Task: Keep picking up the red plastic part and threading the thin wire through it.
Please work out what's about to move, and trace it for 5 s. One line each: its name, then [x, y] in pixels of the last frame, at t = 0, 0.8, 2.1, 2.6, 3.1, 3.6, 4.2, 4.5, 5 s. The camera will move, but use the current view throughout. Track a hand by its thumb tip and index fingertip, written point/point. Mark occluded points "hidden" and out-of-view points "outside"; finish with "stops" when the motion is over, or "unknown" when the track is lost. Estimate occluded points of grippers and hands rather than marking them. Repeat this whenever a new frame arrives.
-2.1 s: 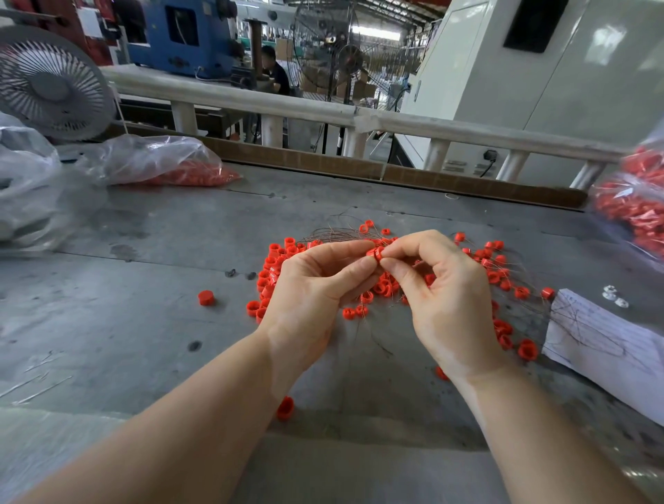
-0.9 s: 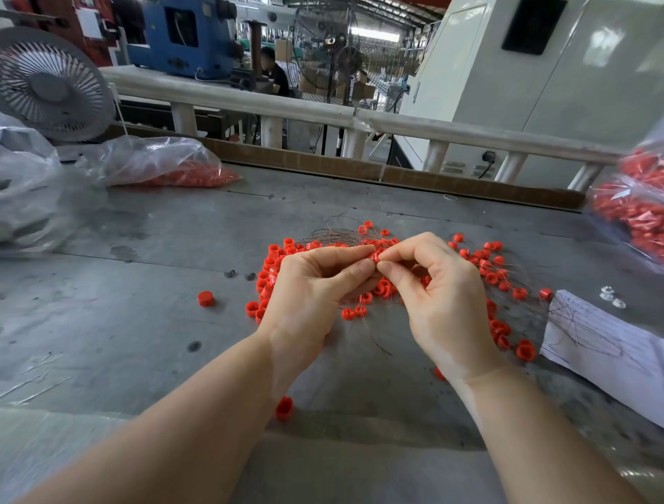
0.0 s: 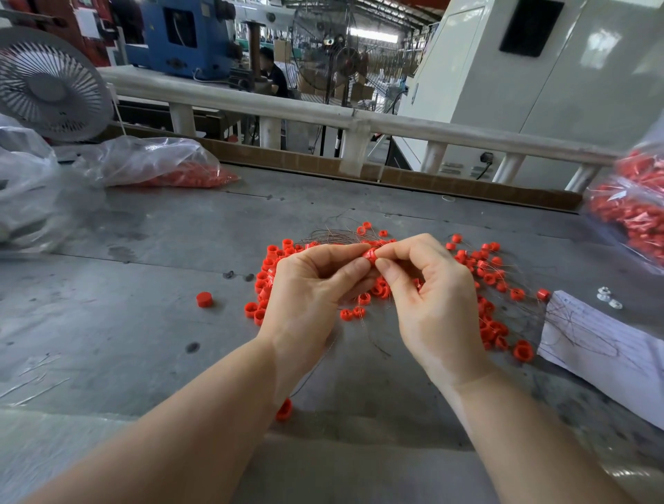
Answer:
thin copper wire: [362, 322] [366, 327] [366, 326] [368, 327] [383, 311] stops
left hand: [369, 263]/[377, 248] [371, 268]/[380, 258] [368, 268]/[389, 261] [376, 268]/[383, 260] [374, 267]/[383, 252] [373, 268]/[374, 252] [377, 265]/[375, 252] [381, 266]/[389, 249] [382, 266]/[388, 250]
right hand: [381, 255]/[375, 256] [377, 273]/[377, 265] [382, 267]/[388, 270] [385, 262]/[381, 264] [375, 255]/[378, 241] [367, 263]/[372, 253] [360, 264]/[370, 256] [365, 263]/[376, 255] [366, 264]/[378, 259]

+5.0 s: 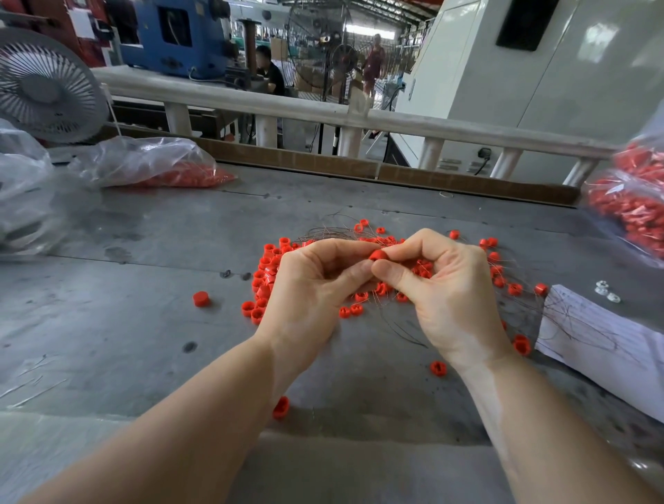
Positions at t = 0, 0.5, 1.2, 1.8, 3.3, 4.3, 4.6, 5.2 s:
small red plastic part: [379, 256] [364, 256] [370, 254] [379, 253] [382, 255] [384, 256] [384, 256] [390, 252]
thin copper wire: [381, 310] [381, 309] [380, 309] [383, 312] [353, 339] [375, 336] stops
left hand: [380, 264]/[385, 248] [366, 266]/[379, 252] [371, 266]/[386, 249] [381, 263]/[395, 247] [397, 271]/[393, 250] [389, 257]/[394, 246] [393, 268]/[393, 251] [393, 268]/[396, 245]
right hand: [363, 262]/[375, 257] [398, 237]/[395, 222] [354, 266]/[367, 248] [366, 257]/[379, 255] [387, 249]/[378, 263] [386, 242]/[354, 251] [389, 255]/[383, 267] [393, 244]/[383, 260]

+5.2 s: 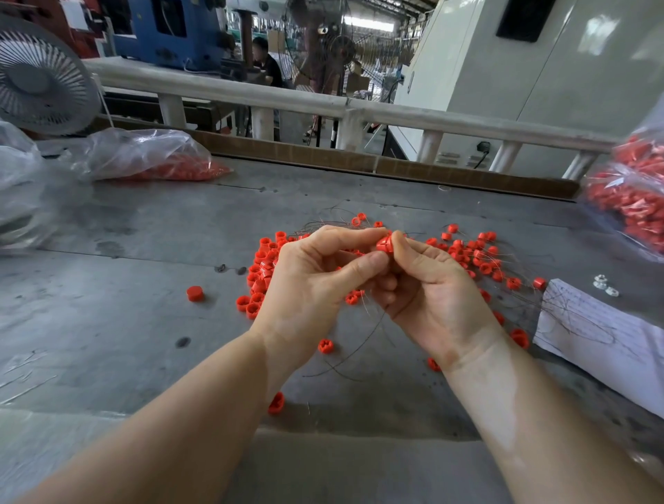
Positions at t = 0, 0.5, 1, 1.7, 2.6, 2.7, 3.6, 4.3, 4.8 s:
small red plastic part: [385, 244] [383, 246] [382, 248] [382, 250] [382, 244] [383, 243] [375, 237] [369, 240] [363, 244]
thin copper wire: [370, 333] [374, 335] [378, 339] [387, 337] [339, 357] [345, 357] [357, 336] [344, 334] [343, 323]
left hand: [388, 261]/[391, 237] [391, 265]/[395, 230] [394, 264]/[394, 236] [389, 262]/[395, 236] [394, 257]/[392, 228] [393, 257]/[393, 230] [385, 247]/[387, 224] [380, 250]/[385, 223] [382, 250]/[382, 229]
right hand: [388, 236]/[377, 252] [390, 231]/[379, 253] [388, 230]/[377, 256] [386, 241]/[369, 256] [389, 239]/[383, 251] [388, 239]/[387, 251] [382, 242]/[374, 246] [373, 244]/[364, 240] [370, 251]/[366, 244]

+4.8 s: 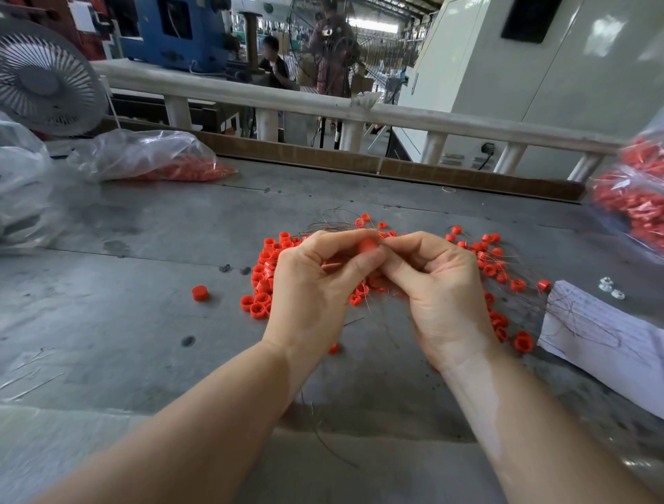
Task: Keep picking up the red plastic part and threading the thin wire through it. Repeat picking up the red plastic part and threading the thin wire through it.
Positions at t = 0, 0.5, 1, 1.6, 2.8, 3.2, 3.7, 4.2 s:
small red plastic part: [367, 245] [368, 248] [375, 244] [370, 253] [350, 253] [350, 254] [353, 248] hidden
thin copper wire: [348, 323] [321, 359] [349, 324] [362, 324] [351, 369] [351, 361] [369, 282] [386, 258]
left hand: [386, 251]/[387, 230] [385, 256]/[386, 237] [375, 246]/[386, 230] [361, 255]/[370, 244] [346, 257]/[359, 243] [346, 258]/[359, 243] [352, 252]/[365, 243] [375, 266]/[389, 258]
right hand: [374, 252]/[371, 245] [374, 255]/[371, 248] [378, 242]/[379, 240] [362, 258]/[370, 251] [377, 287]/[367, 276] [370, 304]/[361, 298] [377, 283]/[377, 285] [398, 255]/[386, 251]

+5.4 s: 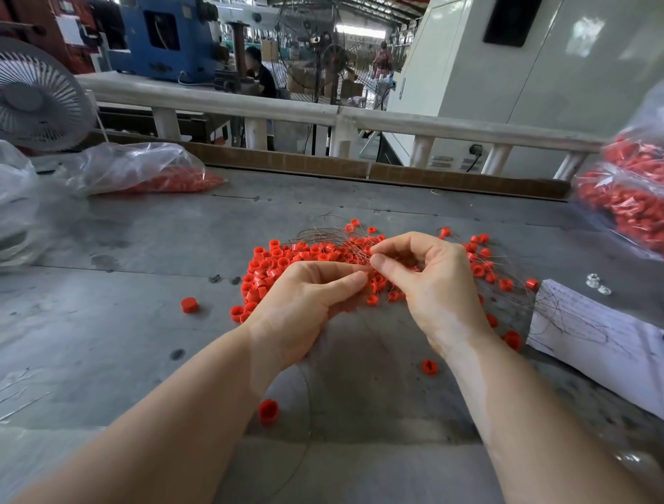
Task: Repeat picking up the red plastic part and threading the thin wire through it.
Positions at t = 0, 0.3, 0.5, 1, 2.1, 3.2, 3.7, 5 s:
thin copper wire: [370, 264] [372, 261] [374, 261] [381, 267] [360, 262] [355, 271] [355, 271] hidden
left hand: [363, 279]/[377, 273] [366, 278]/[378, 273] [368, 278]/[380, 270] [381, 288]/[391, 279] [348, 266]/[366, 256] [349, 262]/[356, 267] [346, 262]/[355, 263] [321, 257]/[334, 249]
right hand: [367, 255]/[368, 252] [371, 250]/[370, 251] [375, 251]/[375, 253] [376, 249]/[377, 249] [377, 260]/[365, 257] [362, 262]/[355, 262] [365, 261]/[358, 263] [280, 376]/[294, 320]

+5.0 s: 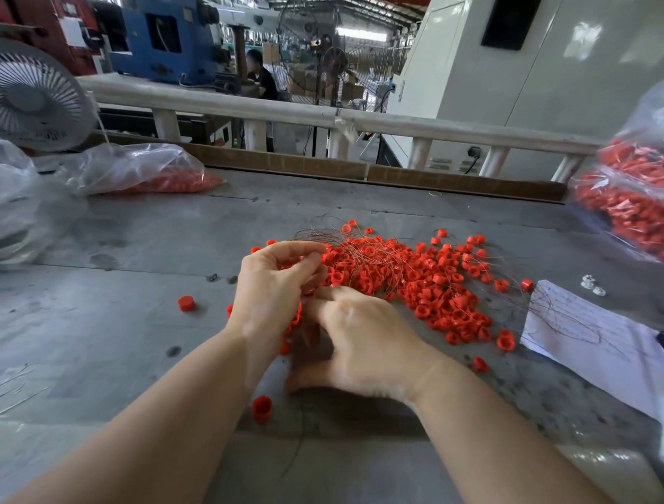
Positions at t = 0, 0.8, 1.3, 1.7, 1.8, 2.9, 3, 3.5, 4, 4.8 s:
red plastic cap: [261, 407] [261, 407] hidden hidden hidden [356, 255] [353, 254] stops
thin copper wire: hidden hidden hidden hidden hidden [370, 244] [366, 247] [362, 256] stops
left hand: [318, 257]/[330, 249] [316, 255]/[327, 248] [310, 254]/[321, 248] [318, 262]/[330, 249] [322, 263]/[334, 248] [352, 270]/[366, 245] [350, 269]/[365, 242] [348, 264]/[361, 242] [345, 265]/[360, 241] [341, 255]/[359, 242]
right hand: [276, 374]/[291, 318] [279, 354]/[302, 333] [256, 382]/[286, 352] [339, 296]/[350, 292] [354, 262]/[353, 270] [377, 240]/[367, 236] [371, 247]/[363, 240] [368, 253]/[363, 254] [368, 251]/[357, 248] [368, 252]/[359, 248]

